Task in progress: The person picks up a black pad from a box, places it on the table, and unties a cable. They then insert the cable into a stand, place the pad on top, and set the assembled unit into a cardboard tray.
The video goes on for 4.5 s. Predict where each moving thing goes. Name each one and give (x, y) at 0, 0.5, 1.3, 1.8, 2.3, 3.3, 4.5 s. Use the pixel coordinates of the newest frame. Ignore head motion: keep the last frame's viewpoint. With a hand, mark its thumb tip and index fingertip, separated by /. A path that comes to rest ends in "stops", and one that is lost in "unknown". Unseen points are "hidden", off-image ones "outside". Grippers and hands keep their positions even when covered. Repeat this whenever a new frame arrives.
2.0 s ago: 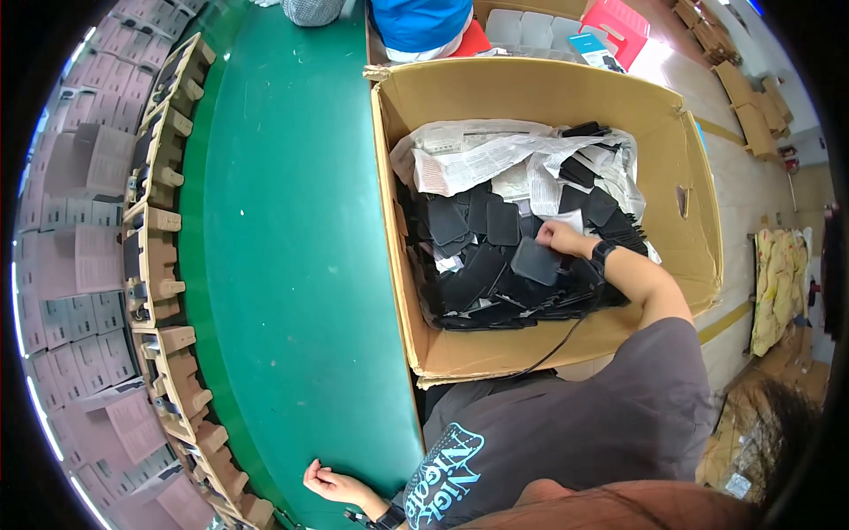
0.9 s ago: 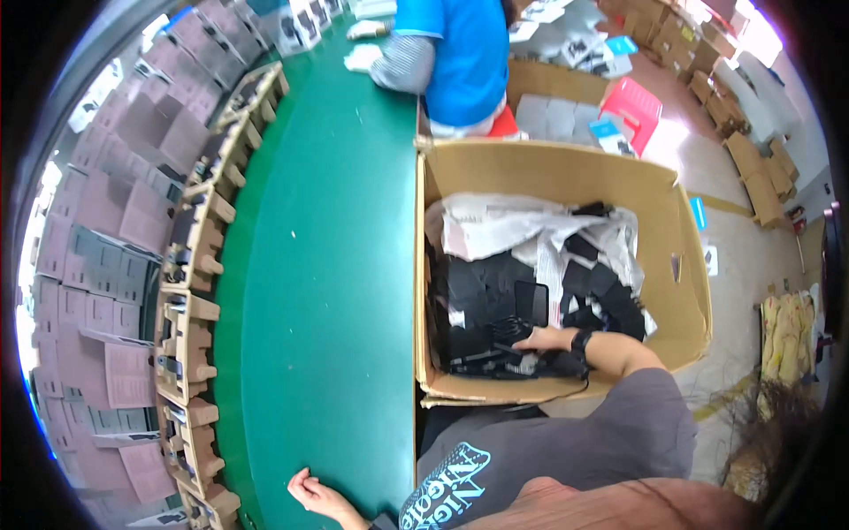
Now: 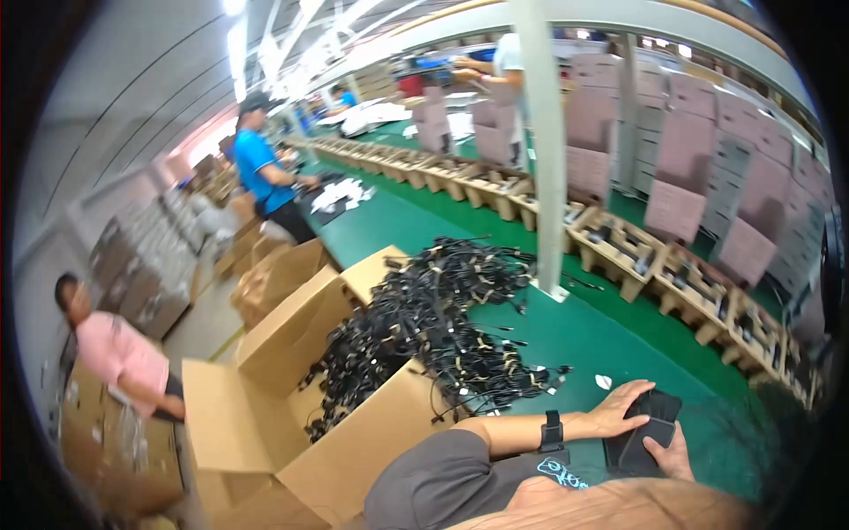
stack of black pads: (646, 429) (632, 424) (610, 424) (609, 420) (591, 409) stops
black pad: hidden hidden hidden (669, 371) (781, 318) (796, 356) (796, 356)
left hand: (644, 419)/(653, 384) (636, 410)/(641, 392) (654, 386)/(655, 352) (663, 368)/(664, 374) (613, 360)/(623, 342) (599, 380)/(603, 369) (591, 335)/(606, 343)
right hand: (648, 444)/(665, 417) (650, 420)/(664, 385) (655, 396)/(669, 376) (654, 396)/(671, 366) (781, 329)/(783, 336) (601, 319)/(602, 315) (596, 351)/(613, 332)

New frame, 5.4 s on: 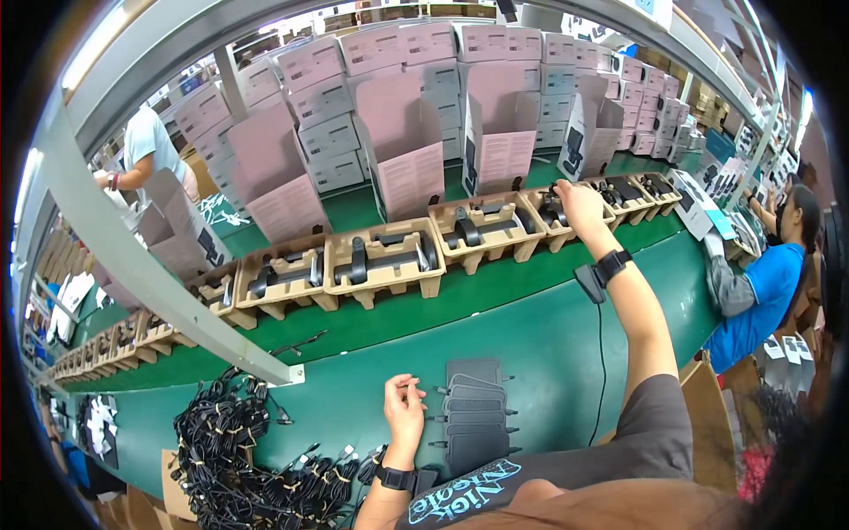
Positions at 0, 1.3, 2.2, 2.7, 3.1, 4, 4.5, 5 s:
black pad: hidden hidden (494, 207) (495, 211) (469, 238) stops
coiled black cable: hidden hidden hidden hidden hidden (283, 426) (379, 346) (362, 410)
left hand: (415, 386)/(410, 377) (395, 397)/(398, 392) (381, 395)/(384, 391) (381, 392)/(385, 388) (383, 388)/(386, 383) (391, 385)/(388, 377) (359, 391)/(336, 373) (374, 397)/(390, 406)
right hand: (559, 191)/(563, 188) (541, 200)/(540, 197) (514, 208)/(518, 205) (521, 206)/(521, 188) (327, 366)/(323, 363) (290, 440)/(279, 427) (377, 362)/(371, 344) (364, 411)/(337, 386)

